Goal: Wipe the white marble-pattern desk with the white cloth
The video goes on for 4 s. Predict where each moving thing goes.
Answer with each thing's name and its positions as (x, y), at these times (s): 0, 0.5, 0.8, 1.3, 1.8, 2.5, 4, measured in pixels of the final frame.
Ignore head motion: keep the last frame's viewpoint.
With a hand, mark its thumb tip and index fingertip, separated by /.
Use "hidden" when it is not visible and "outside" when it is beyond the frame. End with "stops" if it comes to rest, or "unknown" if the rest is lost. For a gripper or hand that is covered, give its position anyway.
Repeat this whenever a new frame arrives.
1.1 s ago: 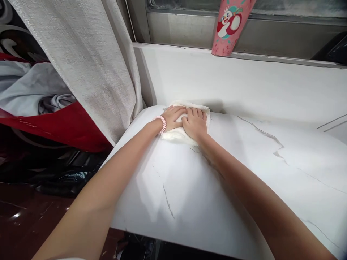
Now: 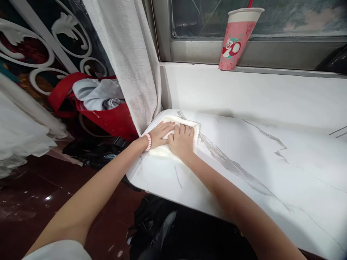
white cloth: (173, 137) (152, 166) (156, 153) (170, 124) (175, 117) (168, 131) (194, 120)
left hand: (172, 140)/(177, 128) (147, 167)/(153, 150) (155, 153)/(160, 139) (169, 126)/(173, 116) (174, 117)/(178, 110) (166, 132)/(170, 124) (193, 119)/(195, 112)
right hand: (173, 134)/(175, 127) (145, 162)/(152, 147) (154, 147)/(158, 137) (170, 120)/(171, 115) (176, 111)/(177, 108) (166, 127)/(170, 120) (195, 114)/(195, 110)

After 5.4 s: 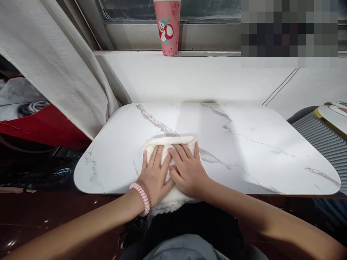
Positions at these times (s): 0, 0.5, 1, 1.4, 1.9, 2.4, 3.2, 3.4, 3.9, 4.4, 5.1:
white cloth: (171, 173) (178, 124) (184, 111) (186, 116) (206, 159) (212, 151) (204, 110) (205, 113) (219, 139) (238, 168) (218, 119)
left hand: (174, 174)/(173, 151) (180, 124)/(179, 113) (185, 109)/(185, 101) (187, 116)/(186, 106) (211, 159)/(204, 142) (217, 152)/(213, 136) (207, 109)/(205, 102) (209, 112)/(207, 105) (228, 140)/(218, 126) (251, 170)/(236, 148) (225, 116)/(219, 109)
right hand: (172, 166)/(167, 152) (179, 118)/(176, 113) (184, 105)/(182, 102) (188, 111)/(184, 107) (207, 154)/(201, 140) (213, 145)/(209, 134) (207, 105)/(202, 101) (209, 108)/(204, 103) (222, 134)/(216, 125) (240, 160)/(231, 145) (220, 112)/(215, 109)

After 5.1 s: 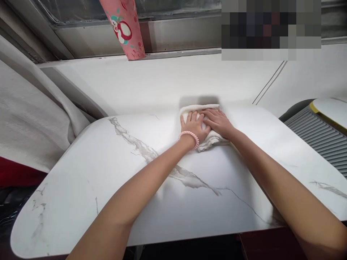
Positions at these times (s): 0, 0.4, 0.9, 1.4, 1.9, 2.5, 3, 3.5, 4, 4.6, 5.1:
white cloth: (203, 127) (203, 119) (206, 121) (226, 152) (261, 182) (231, 131) (228, 116) (234, 120) (265, 157) (300, 186) (297, 170)
left hand: (210, 124)/(203, 115) (207, 114)/(203, 107) (211, 118)/(206, 110) (240, 152)/(226, 134) (279, 184)/(256, 155) (245, 131)/(234, 119) (240, 113)/(233, 105) (247, 118)/(237, 109) (282, 157)/(264, 139) (335, 197)/(302, 165) (325, 172)/(298, 148)
right hand: (205, 119)/(198, 115) (204, 111)/(198, 108) (209, 114)/(203, 109) (230, 146)/(221, 133) (269, 170)/(251, 161) (239, 121)/(229, 120) (235, 107)/(229, 106) (242, 113)/(234, 111) (274, 147)/(262, 140) (319, 182)/(297, 168) (309, 160)/(294, 149)

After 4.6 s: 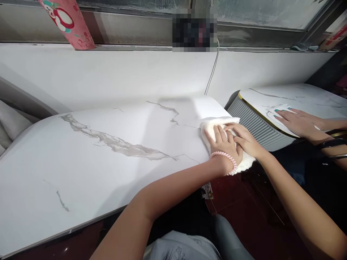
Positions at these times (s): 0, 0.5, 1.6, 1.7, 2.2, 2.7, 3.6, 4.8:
white cloth: (226, 144) (226, 135) (200, 103) (199, 103) (201, 106) (216, 124) (219, 140) (190, 117)
left hand: (239, 144)/(227, 131) (237, 132)/(226, 121) (204, 98)/(200, 94) (204, 97)/(200, 94) (206, 102)/(201, 97) (224, 123)/(215, 114) (229, 138)/(220, 124) (198, 113)/(193, 106)
right hand: (234, 138)/(224, 132) (231, 127)/(224, 122) (201, 95)/(197, 94) (201, 95)/(198, 94) (204, 100)/(199, 97) (220, 120)/(213, 114) (224, 133)/(216, 126) (195, 109)/(190, 107)

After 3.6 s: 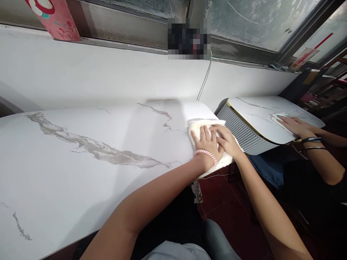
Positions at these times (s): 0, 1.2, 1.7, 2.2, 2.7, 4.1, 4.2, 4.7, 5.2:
white cloth: (211, 146) (183, 122) (177, 113) (175, 110) (175, 120) (169, 162) (166, 161) (153, 140) (145, 119)
left hand: (221, 144)/(212, 130) (191, 118)/(186, 111) (184, 108)/(180, 102) (181, 105)/(178, 101) (180, 117)/(177, 109) (178, 160)/(172, 143) (174, 160)/(168, 142) (157, 137)/(156, 125) (144, 115)/(145, 106)
right hand: (216, 139)/(209, 132) (188, 114)/(183, 112) (182, 104)/(178, 103) (180, 102)/(176, 101) (179, 113)/(173, 111) (174, 152)/(166, 146) (170, 151)/(163, 145) (156, 129)/(150, 127) (144, 110)/(140, 109)

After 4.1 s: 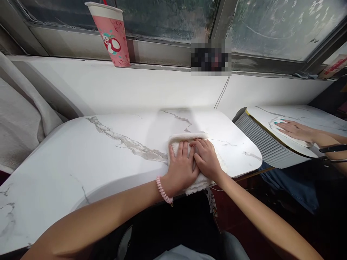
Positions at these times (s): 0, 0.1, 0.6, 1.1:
white cloth: (191, 162) (188, 161) (176, 142) (169, 124)
left hand: (199, 162)/(194, 146) (195, 161)/(190, 145) (180, 140)/(179, 129) (169, 121)/(169, 113)
right hand: (196, 154)/(189, 148) (193, 153)/(185, 147) (180, 133)/(175, 131) (169, 116)/(166, 115)

